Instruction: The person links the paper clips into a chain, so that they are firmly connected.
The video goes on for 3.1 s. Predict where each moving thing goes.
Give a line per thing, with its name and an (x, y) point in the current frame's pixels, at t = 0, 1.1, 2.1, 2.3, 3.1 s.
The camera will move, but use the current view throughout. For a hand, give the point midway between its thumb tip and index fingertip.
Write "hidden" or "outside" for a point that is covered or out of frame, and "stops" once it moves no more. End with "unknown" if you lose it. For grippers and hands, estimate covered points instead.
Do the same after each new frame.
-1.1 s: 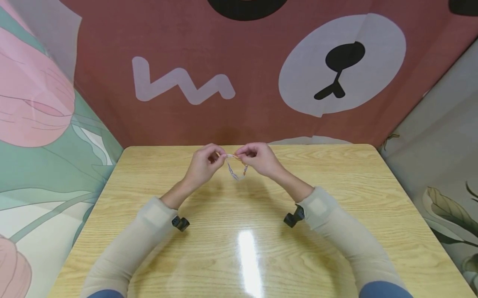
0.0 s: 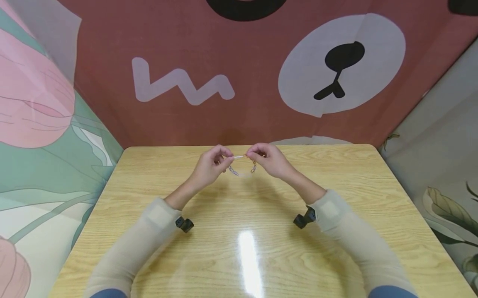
colorful paper clip chain: (242, 166) (256, 174) (253, 172) stops
left hand: (235, 158) (250, 167) (250, 162) stops
right hand: (249, 156) (263, 162) (260, 159) stops

